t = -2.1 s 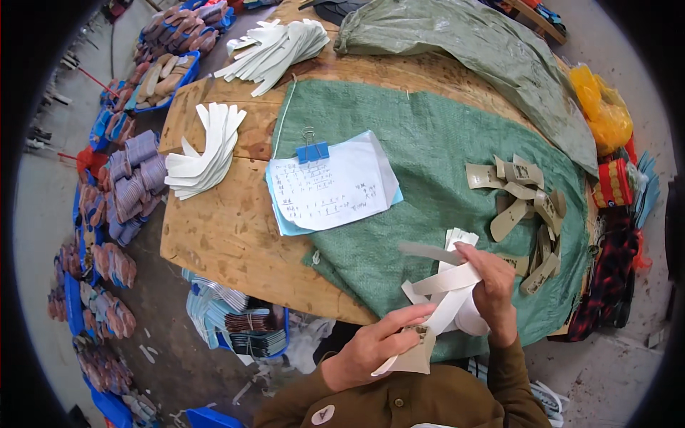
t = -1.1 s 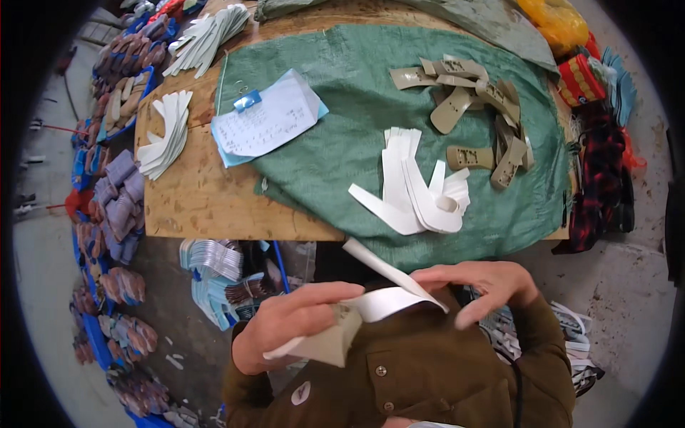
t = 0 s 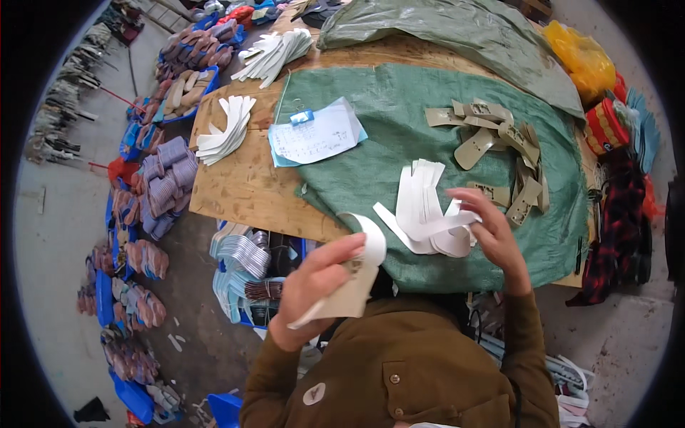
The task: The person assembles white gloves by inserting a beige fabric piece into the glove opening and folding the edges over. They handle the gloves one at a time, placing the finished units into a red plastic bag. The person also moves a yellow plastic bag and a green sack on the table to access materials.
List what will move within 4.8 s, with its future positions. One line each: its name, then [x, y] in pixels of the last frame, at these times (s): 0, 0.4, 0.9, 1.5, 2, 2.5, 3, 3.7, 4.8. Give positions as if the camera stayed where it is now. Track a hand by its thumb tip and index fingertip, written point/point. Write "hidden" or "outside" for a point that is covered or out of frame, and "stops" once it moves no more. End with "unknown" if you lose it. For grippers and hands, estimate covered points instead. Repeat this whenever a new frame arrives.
beige plastic insert: [349, 289] [418, 276] [423, 262] [431, 249] [421, 268] [412, 254] [434, 260] [424, 255] [426, 235]
curved white strip: [372, 244] [420, 238] [415, 242] [423, 240] [414, 301] [409, 289] [450, 291] [449, 267] [432, 209]
curved white strip: [454, 221] [432, 221] stops
left hand: [354, 285]/[347, 271] [417, 268]/[416, 262] [413, 255]/[410, 253] [411, 251]/[414, 241] [429, 271]/[435, 262] [404, 211]/[410, 227] [423, 242]/[414, 218] [415, 241]/[409, 241] [418, 245]/[415, 253]
right hand: [470, 219]/[455, 204] [449, 241]/[433, 234] [437, 245]/[427, 239] [471, 236]/[446, 234] [437, 243]/[431, 251] [415, 235]/[422, 247] [433, 259]/[434, 256] [439, 222]/[438, 226] [447, 202]/[421, 185]

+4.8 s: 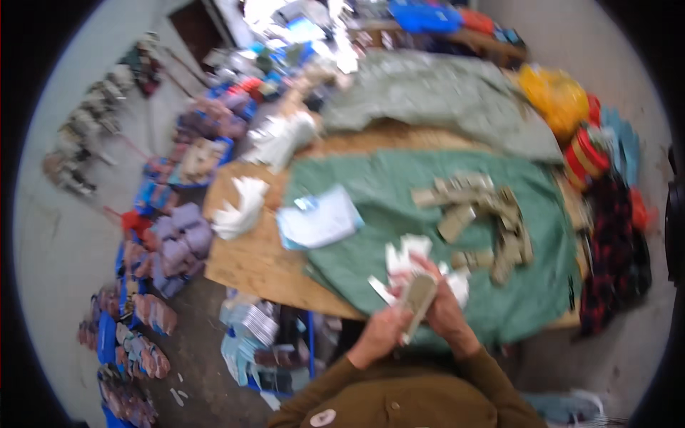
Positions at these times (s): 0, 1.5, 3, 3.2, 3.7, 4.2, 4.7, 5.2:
beige plastic insert: [416, 303] [378, 292] [266, 254] stops
curved white strip: [422, 279] [381, 264] [268, 233] stops
curved white strip: [396, 267] [396, 267] [409, 294] [408, 278] [377, 277] [363, 269] [398, 276] [394, 283]
beige plastic insert: [505, 259] [505, 259] [505, 259] [514, 256] [526, 273] [518, 288] [516, 264] [430, 274]
left hand: [409, 311]/[409, 319] [360, 290]/[390, 307] [409, 292]/[426, 294] [398, 273]/[415, 270] [354, 269]/[373, 259] [339, 264]/[356, 252] [376, 263]/[396, 250] [387, 278]/[410, 265]
right hand: [432, 273]/[411, 260] [382, 295]/[381, 256] [427, 312]/[424, 294] [502, 269]/[521, 256] [525, 282]/[529, 263] [514, 297]/[519, 287] [505, 275]/[511, 259] [424, 289]/[424, 267]

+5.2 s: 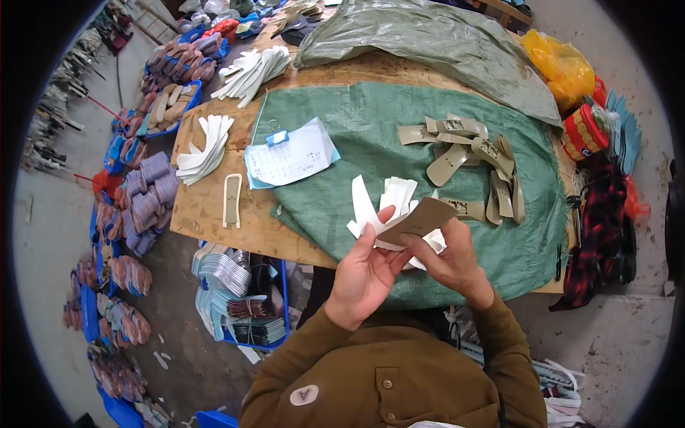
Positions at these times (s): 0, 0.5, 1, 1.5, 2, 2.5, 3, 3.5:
curved white strip: [375, 230] [376, 228] [373, 227] [377, 233] [368, 234] [363, 290] [355, 296] [364, 285]
beige plastic insert: [417, 221] [415, 223] [408, 254] [393, 252] [385, 246] [383, 257] [376, 262] [384, 252]
left hand: [367, 224]/[393, 211] [366, 226]/[396, 213] [364, 214]/[380, 214] [370, 245]/[377, 231] [354, 245]/[360, 234] [357, 241]/[377, 235] [345, 211]/[362, 212] [368, 252]/[369, 258]
right hand: [410, 239]/[411, 214] [407, 239]/[404, 215] [408, 259]/[410, 240] [399, 259]/[400, 245] [394, 258]/[394, 244] [382, 280]/[376, 237] [376, 283]/[371, 246] [383, 277]/[379, 239]

